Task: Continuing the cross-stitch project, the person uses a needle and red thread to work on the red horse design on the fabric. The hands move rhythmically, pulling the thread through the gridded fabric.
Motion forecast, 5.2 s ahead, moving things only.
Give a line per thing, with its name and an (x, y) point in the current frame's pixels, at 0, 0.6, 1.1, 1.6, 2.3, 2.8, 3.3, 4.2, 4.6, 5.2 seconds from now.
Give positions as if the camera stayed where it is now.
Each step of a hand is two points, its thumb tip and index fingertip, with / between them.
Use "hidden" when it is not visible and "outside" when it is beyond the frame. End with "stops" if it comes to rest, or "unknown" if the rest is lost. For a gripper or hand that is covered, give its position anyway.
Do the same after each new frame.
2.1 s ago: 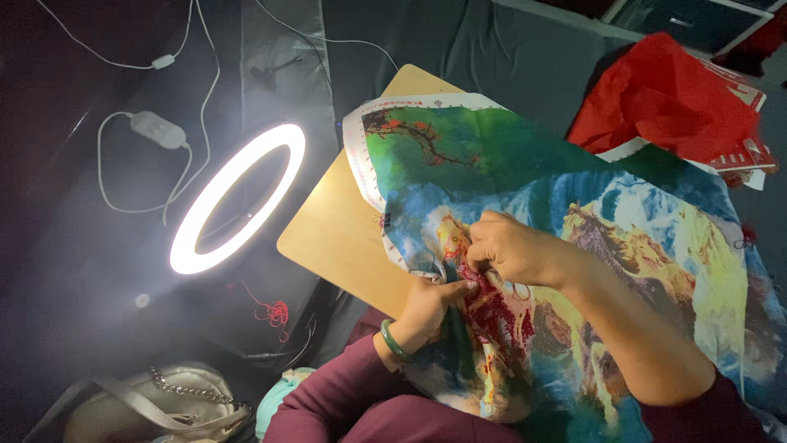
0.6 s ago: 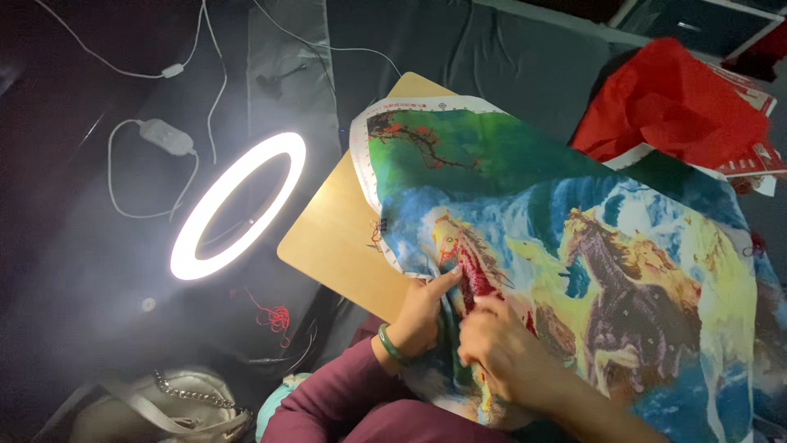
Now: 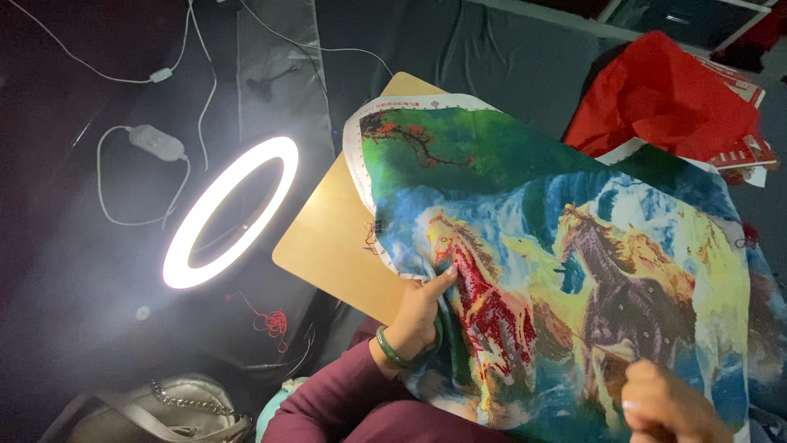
needle with red thread: (625, 365) (480, 276) (479, 279) (478, 278) (478, 277) (478, 277) (476, 276) (478, 281) (479, 281) (487, 284)
left hand: (452, 269)/(445, 247) (460, 276)/(454, 258) (461, 277)/(456, 279) (472, 262)/(457, 270) (462, 280)/(453, 292) (462, 282)/(451, 290) (470, 265)/(451, 273) (466, 265)/(455, 266) stops
right hand: (626, 425)/(660, 430) (498, 288)/(485, 272) (494, 290)/(484, 279) (491, 283)/(484, 282) (496, 279)/(484, 282) (491, 277)/(483, 282) (491, 280)/(484, 282) (485, 277)/(481, 283) (487, 277)/(482, 282) (494, 279)/(497, 287)

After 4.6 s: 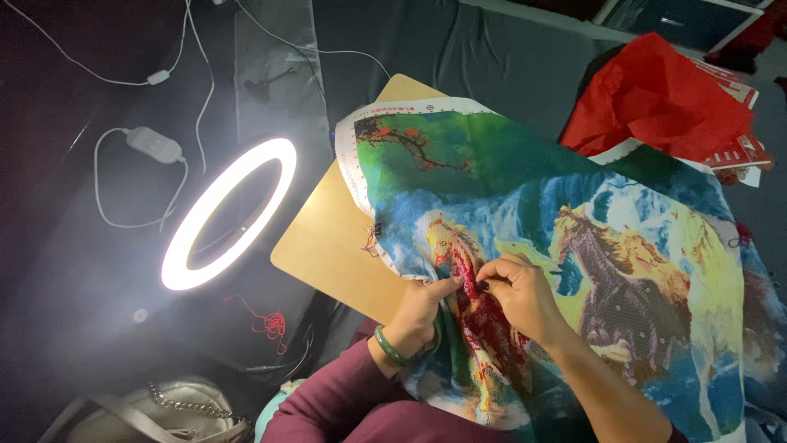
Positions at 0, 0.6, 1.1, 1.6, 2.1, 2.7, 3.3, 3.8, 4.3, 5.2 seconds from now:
needle with red thread: (477, 282) (485, 285) (463, 270) (472, 284) (621, 277) (476, 278) (475, 273) (473, 271) (477, 274) (479, 277)
left hand: (465, 264)/(454, 263) (468, 261)/(452, 263) (465, 288)/(450, 292) (466, 262)/(453, 280) (454, 276)/(450, 252) (463, 264)/(450, 267) (462, 261)/(450, 266) (467, 284)/(453, 298) (468, 266)/(446, 273) (476, 270)/(455, 264)
right hand: (485, 278)/(480, 283) (492, 280)/(495, 288) (471, 283)/(464, 272) (479, 281)/(474, 288) (643, 276)/(631, 278) (503, 280)/(488, 288) (500, 277)/(484, 278) (483, 269)/(490, 284) (488, 269)/(483, 281) (490, 273)/(478, 282)

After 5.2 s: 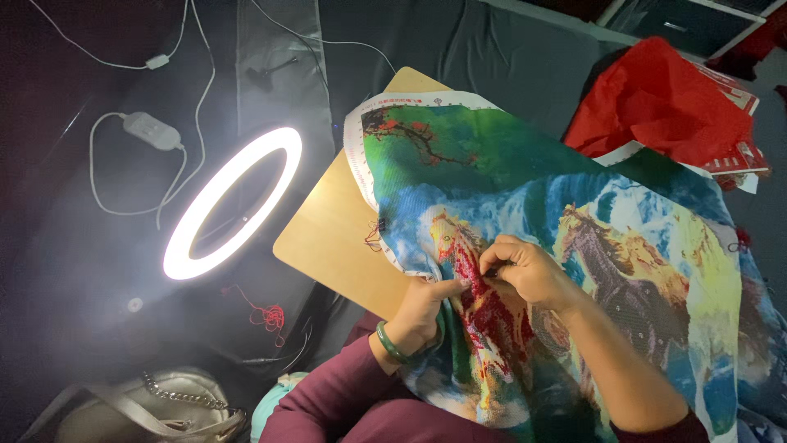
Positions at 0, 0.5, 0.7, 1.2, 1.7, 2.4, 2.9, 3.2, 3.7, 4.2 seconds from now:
needle with red thread: (483, 274) (483, 274) (482, 273) (472, 264) (505, 287) (610, 283) (488, 385) (495, 305) (542, 275) (483, 305)
left hand: (483, 268)/(460, 261) (481, 269)/(458, 267) (482, 267)/(456, 270) (458, 265)/(463, 271) (456, 267)/(462, 256) (452, 267)/(449, 246) (468, 273)/(455, 245) (469, 279)/(461, 260) (468, 282)/(452, 296) (465, 283)/(459, 275)
right hand: (494, 271)/(482, 280) (497, 273)/(484, 278) (495, 274)/(483, 274) (486, 273)/(474, 282) (515, 287)/(506, 281) (584, 302)/(586, 296) (507, 373)/(490, 371) (490, 307)/(483, 314) (530, 287)/(530, 290) (485, 309)/(478, 311)

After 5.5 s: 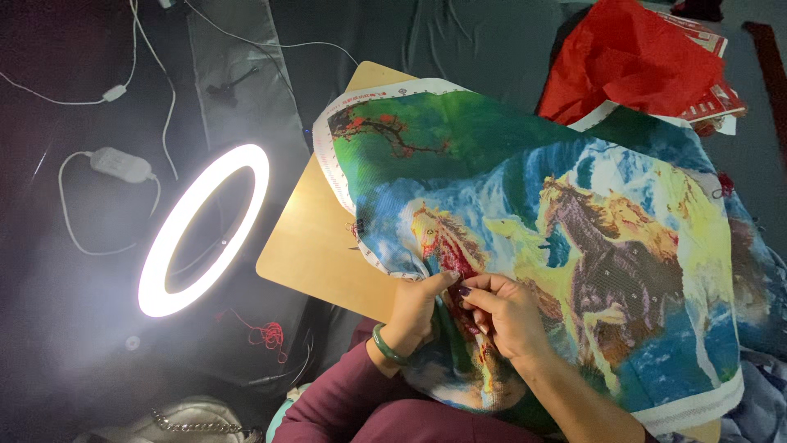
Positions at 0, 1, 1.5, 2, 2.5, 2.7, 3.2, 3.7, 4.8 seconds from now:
left hand: (474, 262)/(447, 268) (477, 257)/(447, 256) (476, 259)/(447, 259) (478, 252)/(448, 261) (481, 257)/(444, 258) (482, 258)/(445, 258) (450, 262)/(443, 249) (446, 266)/(435, 247) (448, 262)/(438, 252)
right hand: (465, 292)/(464, 288) (464, 289)/(465, 287) (463, 290)/(464, 288) (464, 288)/(465, 288) (461, 288)/(462, 289) (462, 288)/(463, 288) (466, 288)/(458, 293) (467, 291)/(463, 286) (467, 277)/(483, 277)

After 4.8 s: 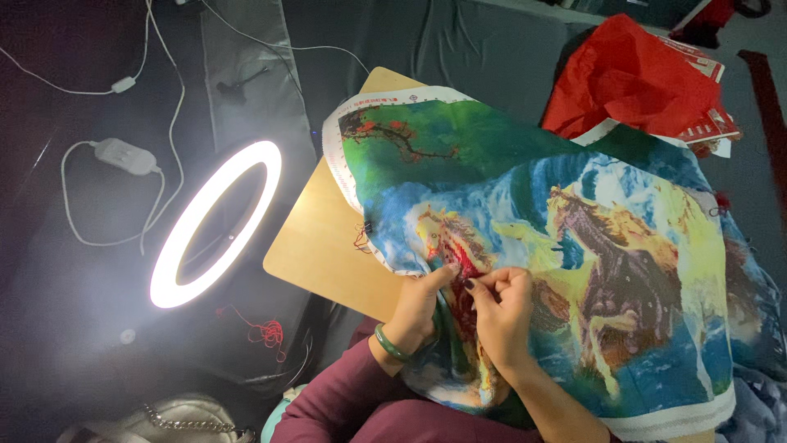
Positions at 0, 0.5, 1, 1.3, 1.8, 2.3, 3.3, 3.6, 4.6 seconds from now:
needle with red thread: (469, 281) (466, 267) (600, 278) (595, 297) (391, 340) (487, 288) (471, 283) stops
left hand: (455, 265)/(445, 255) (455, 251)/(446, 246) (453, 267)/(447, 246) (452, 264)/(438, 238) (460, 285)/(446, 289) (457, 273)/(452, 263) (473, 265)/(456, 263) (484, 261)/(454, 265) (488, 253)/(453, 254)
right hand: (473, 280)/(488, 281) (475, 270)/(469, 255) (629, 253)/(624, 254) (625, 271)/(626, 283) (403, 335)/(398, 331) (493, 292)/(486, 290) (475, 290)/(471, 293) stops

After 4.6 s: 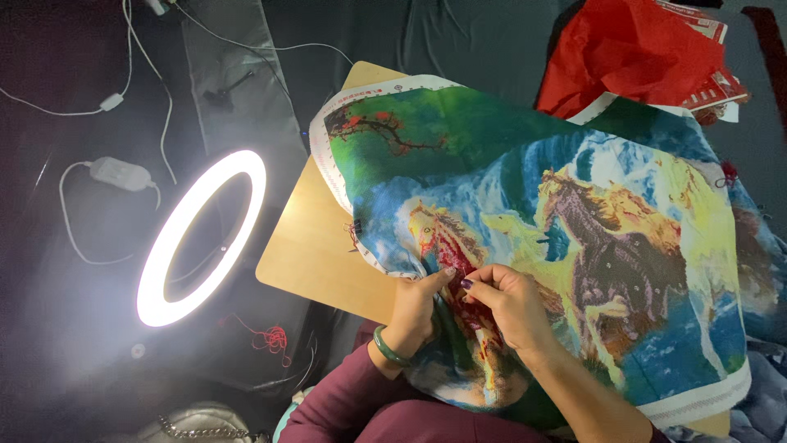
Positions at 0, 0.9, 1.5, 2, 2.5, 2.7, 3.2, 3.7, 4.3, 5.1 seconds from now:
needle with red thread: (464, 278) (464, 278) (464, 277) (464, 278) (461, 277) (460, 277) (461, 276) (460, 265) (501, 230) (501, 291)
left hand: (478, 247)/(444, 250) (480, 249)/(444, 253) (480, 245)/(443, 254) (470, 238)/(441, 246) (445, 262)/(436, 240) (445, 263)/(436, 239) (446, 262)/(435, 244) (452, 250)/(441, 249) (446, 249)/(440, 256) (441, 260)/(431, 238)
right hand: (469, 285)/(465, 287) (468, 285)/(466, 286) (468, 284)/(465, 286) (465, 288)/(462, 292) (467, 285)/(464, 282) (466, 284)/(464, 280) (468, 281)/(465, 277) (463, 267)/(468, 246) (488, 226)/(482, 240) (516, 303)/(502, 279)

